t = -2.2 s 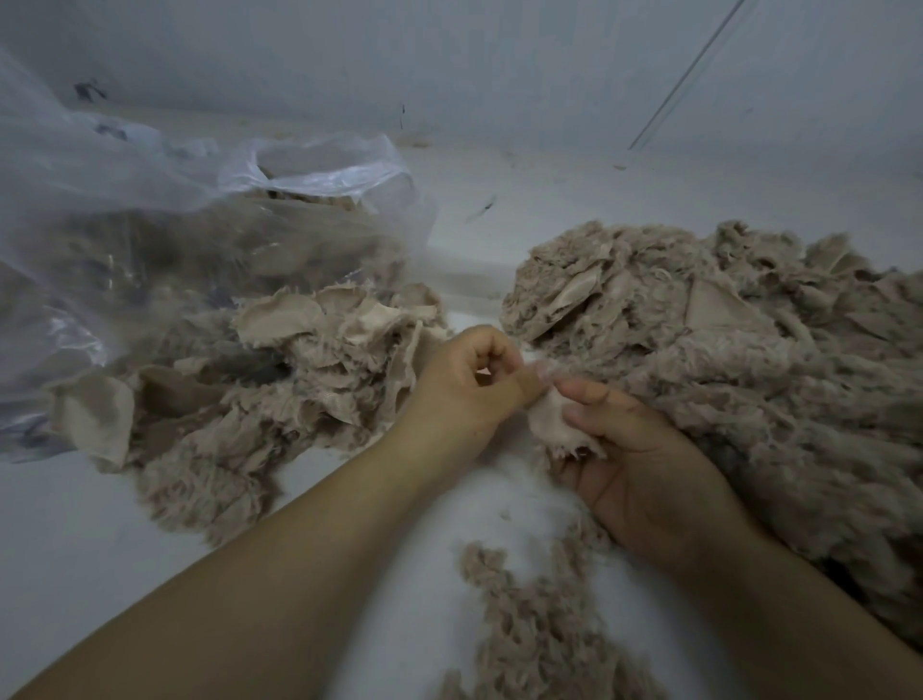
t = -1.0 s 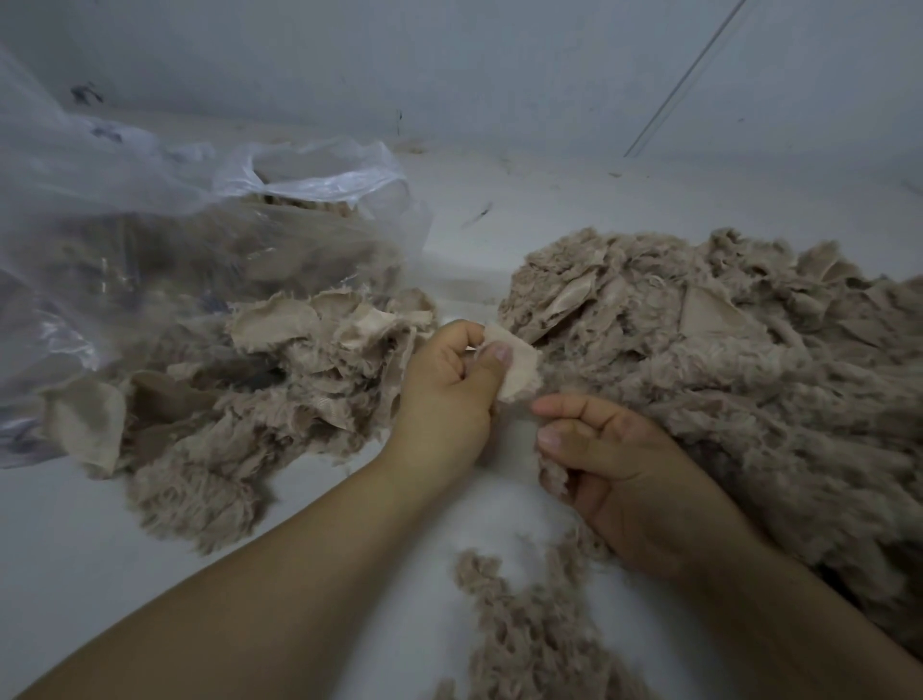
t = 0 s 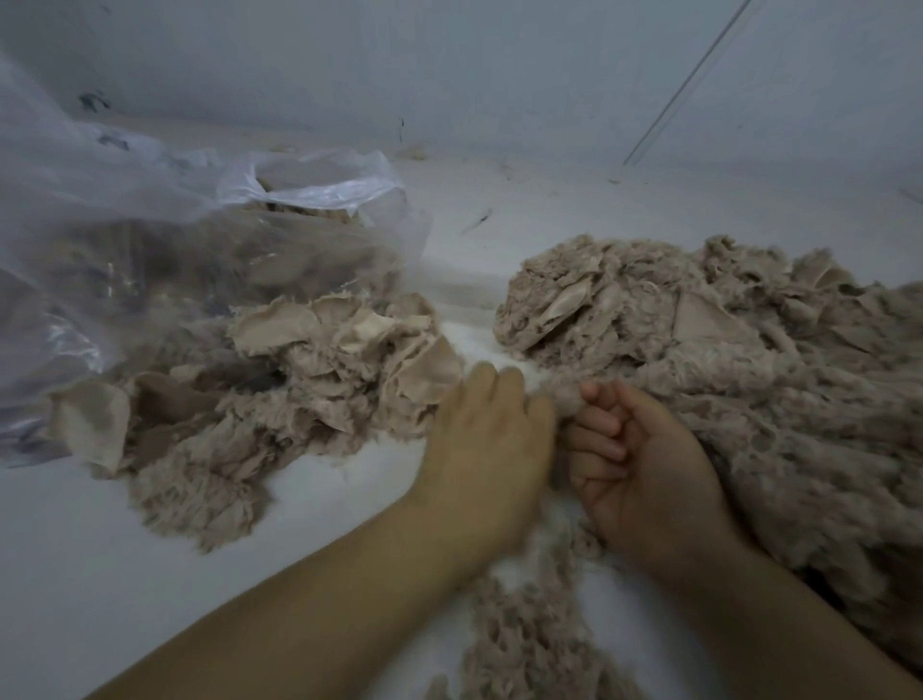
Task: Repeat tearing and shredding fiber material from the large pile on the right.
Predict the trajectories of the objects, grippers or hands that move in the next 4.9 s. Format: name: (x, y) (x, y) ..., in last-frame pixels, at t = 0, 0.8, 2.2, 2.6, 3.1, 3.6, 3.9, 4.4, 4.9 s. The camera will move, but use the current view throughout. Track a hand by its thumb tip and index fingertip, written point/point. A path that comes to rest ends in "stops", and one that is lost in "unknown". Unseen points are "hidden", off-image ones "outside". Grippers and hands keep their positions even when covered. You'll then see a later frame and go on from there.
beige fiber scrap: hidden (551, 394) (528, 415) (533, 427) (534, 415) (537, 440) (545, 468) (521, 411) (533, 381)
left hand: (511, 459)/(526, 437) (534, 378)/(539, 390) (496, 349)/(493, 388) (545, 374)/(540, 396) (537, 379)/(535, 402) (562, 430)/(546, 446) (572, 456)/(550, 466) (523, 374)/(541, 395) (517, 361)/(513, 367)
right hand: (605, 376)/(583, 389) (613, 373)/(557, 370) (578, 385)/(543, 366) (554, 399)/(529, 393) (537, 405)/(518, 403) (547, 393)/(510, 405) (544, 407)/(520, 418) (565, 396)/(539, 396) (532, 422)/(517, 422)

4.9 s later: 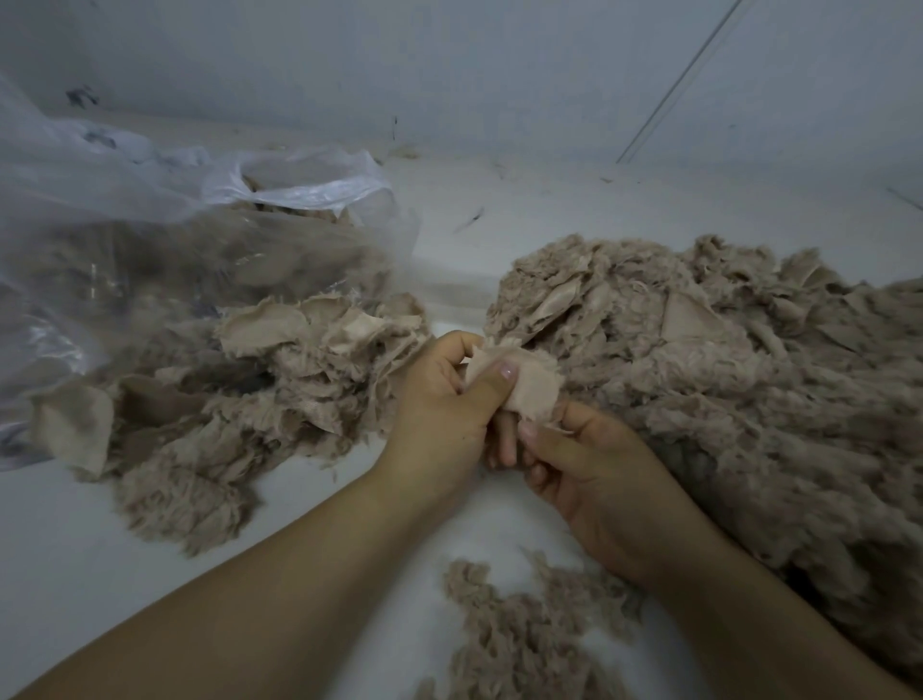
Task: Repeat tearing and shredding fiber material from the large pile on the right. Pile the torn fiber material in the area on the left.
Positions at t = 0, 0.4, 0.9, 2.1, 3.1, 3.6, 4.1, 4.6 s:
beige fiber scrap: (522, 382) (515, 384) (439, 353) (379, 358) stops
beige fiber scrap: hidden hidden hidden (534, 411) (494, 438) (432, 443) (448, 428) (440, 436)
left hand: (507, 362)/(503, 368) (503, 364)/(491, 374) (437, 340)/(431, 355) (515, 391)/(525, 405) (473, 418)/(473, 439) (424, 415)/(426, 434) (423, 392)/(425, 425) (442, 389)/(434, 420)
right hand: (521, 423)/(507, 422) (534, 411)/(519, 428) (523, 447)/(506, 435) (573, 384)/(529, 371) (567, 384)/(524, 393) (430, 426)/(437, 446) (453, 408)/(454, 436) (432, 419)/(452, 467)

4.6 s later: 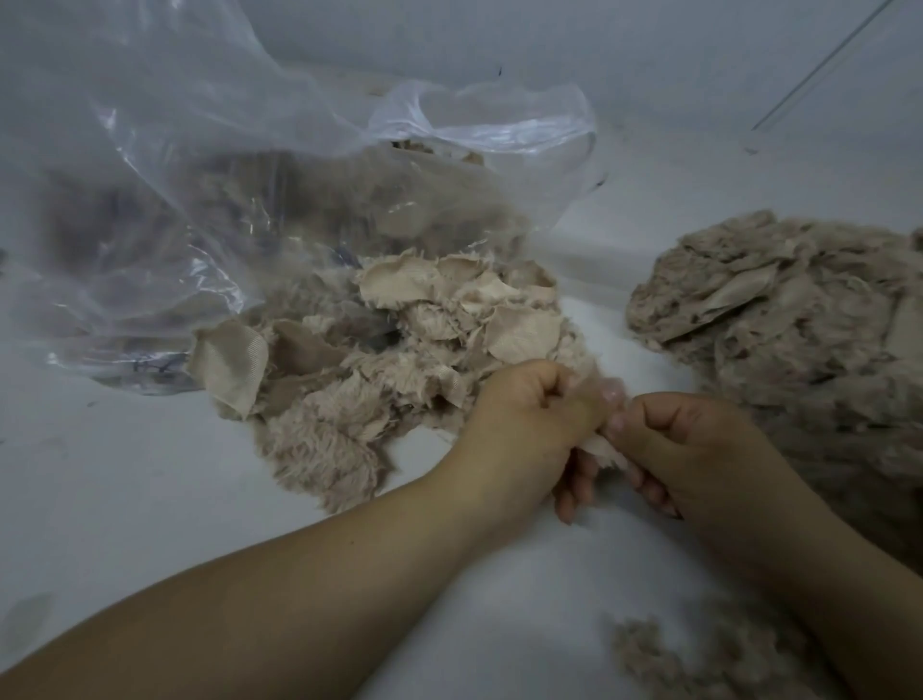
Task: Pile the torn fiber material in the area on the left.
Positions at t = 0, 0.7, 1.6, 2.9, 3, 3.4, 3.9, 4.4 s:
beige fiber scrap: (603, 433) (579, 379) (536, 336) hidden hidden hidden hidden hidden
beige fiber scrap: hidden hidden hidden (660, 386) (658, 394) (661, 446) (692, 432) (675, 431)
large heap of beige fiber: (825, 346) (825, 346) (825, 346) (919, 405) (906, 409) outside stops
left hand: (607, 378)/(590, 411) (564, 366)/(553, 370) (481, 403)/(490, 384) (649, 408)/(642, 418) (656, 417)/(637, 432) (683, 461)/(623, 488) (716, 440)/(706, 446) (674, 411)/(689, 415)
right hand: (604, 414)/(616, 470) (579, 456)/(577, 472) (615, 438)/(608, 450) (712, 359)/(702, 327) (704, 364)/(701, 338) (700, 377)/(672, 359) (709, 435)/(669, 395) (674, 417)/(672, 443)

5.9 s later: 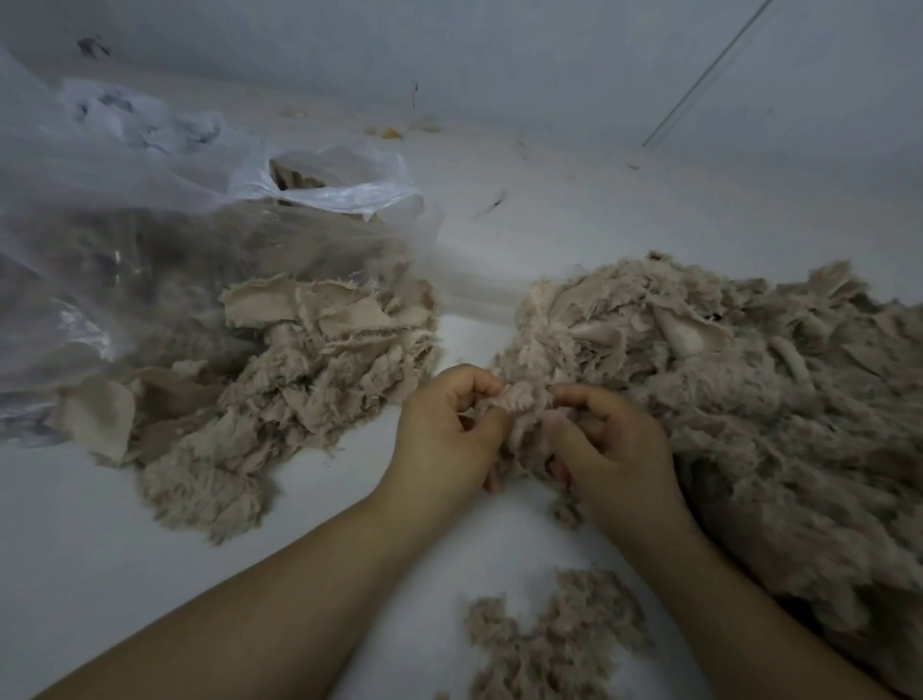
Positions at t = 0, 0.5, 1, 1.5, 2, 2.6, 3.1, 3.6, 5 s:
beige fiber scrap: (525, 421) (526, 455) (510, 449) (501, 447) (475, 422) (526, 462) (496, 431) hidden hidden
beige fiber scrap: hidden hidden hidden hidden hidden hidden hidden (508, 420) (513, 467)
left hand: (497, 404)/(500, 407) (517, 409)/(505, 452) (490, 407)/(499, 448) (489, 408)/(483, 448) (463, 390)/(465, 430) (513, 417)/(512, 456) (469, 410)/(471, 430) (504, 434)/(495, 396) (485, 434)/(498, 403)
right hand: (539, 408)/(542, 407) (553, 407)/(561, 457) (585, 411)/(565, 444) (497, 479)/(507, 499) (507, 569)/(487, 556) (531, 440)/(523, 481) (519, 469)/(523, 481) (554, 422)/(540, 417) (529, 446)/(519, 422)

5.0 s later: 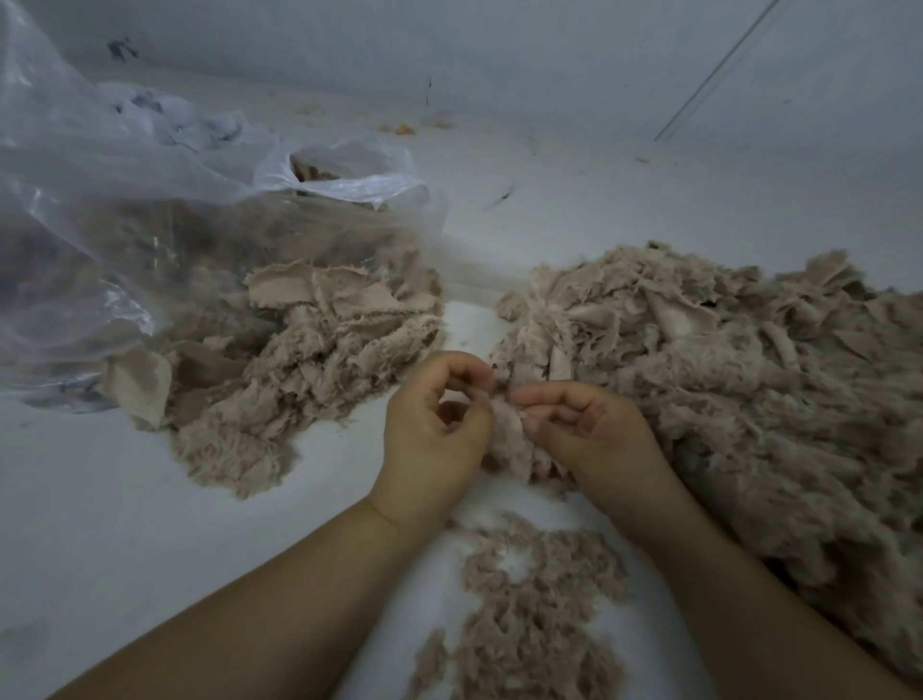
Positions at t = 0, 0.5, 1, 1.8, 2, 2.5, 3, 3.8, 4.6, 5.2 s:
beige fiber scrap: (508, 436) (505, 410) (490, 397) (498, 412) (499, 408) (497, 394) (516, 449) (515, 424) (397, 304) (397, 304)
left hand: (482, 404)/(494, 376) (498, 394)/(499, 398) (488, 377)/(485, 392) (486, 378)/(495, 404) (480, 375)/(482, 408) (474, 369)/(485, 398) (511, 408)/(508, 437) (498, 390)/(501, 403) (431, 348)/(413, 341) (485, 397)/(502, 361)
right hand: (524, 418)/(514, 395) (514, 421)/(522, 400) (520, 408)/(511, 433) (538, 391)/(535, 432) (538, 390)/(532, 424) (490, 476)/(480, 464) (526, 401)/(529, 429) (508, 428)/(512, 454) (548, 403)/(533, 425) (580, 377)/(547, 370)

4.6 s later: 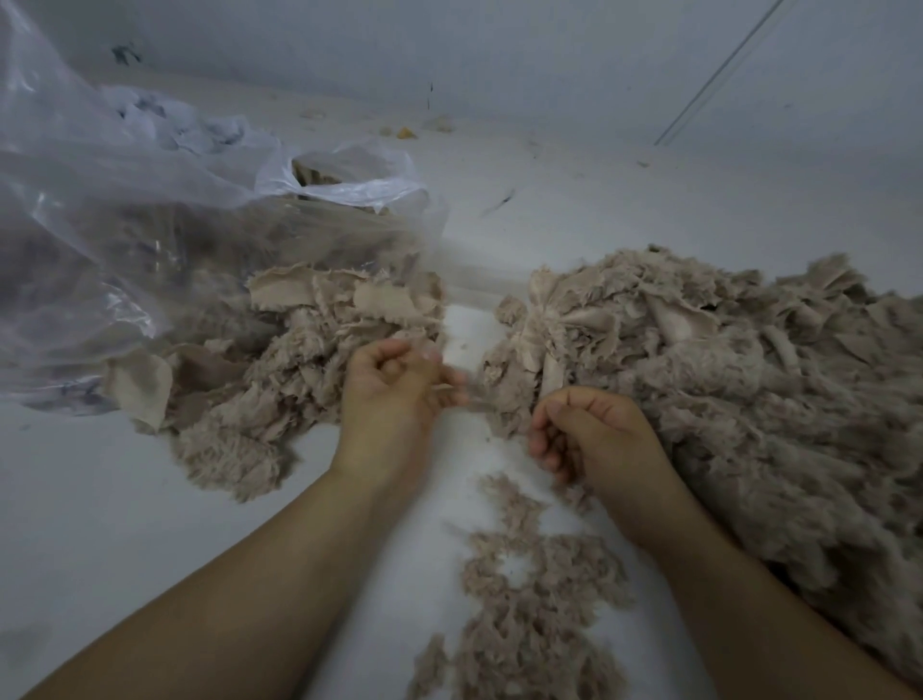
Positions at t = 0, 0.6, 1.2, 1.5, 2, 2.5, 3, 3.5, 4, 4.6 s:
beige fiber scrap: hidden (547, 431) (553, 442) (528, 412) (520, 405) (512, 400) (496, 381) (522, 450) (509, 445) hidden
left hand: (432, 351)/(413, 344) (486, 400)/(503, 364) (544, 430)/(543, 451) (503, 399)/(507, 408) (509, 401)/(508, 390) (508, 381)/(514, 411) (492, 370)/(494, 409) (533, 442)/(527, 454) (518, 438)/(524, 447) (382, 384)/(396, 377)
right hand: (549, 406)/(533, 429) (581, 380)/(548, 373) (566, 384)/(536, 380) (559, 391)/(536, 384) (529, 405)/(525, 408) (514, 421)/(516, 434) (497, 484)/(504, 488) (532, 398)/(524, 426) (542, 388)/(541, 431) (507, 446)/(490, 458)

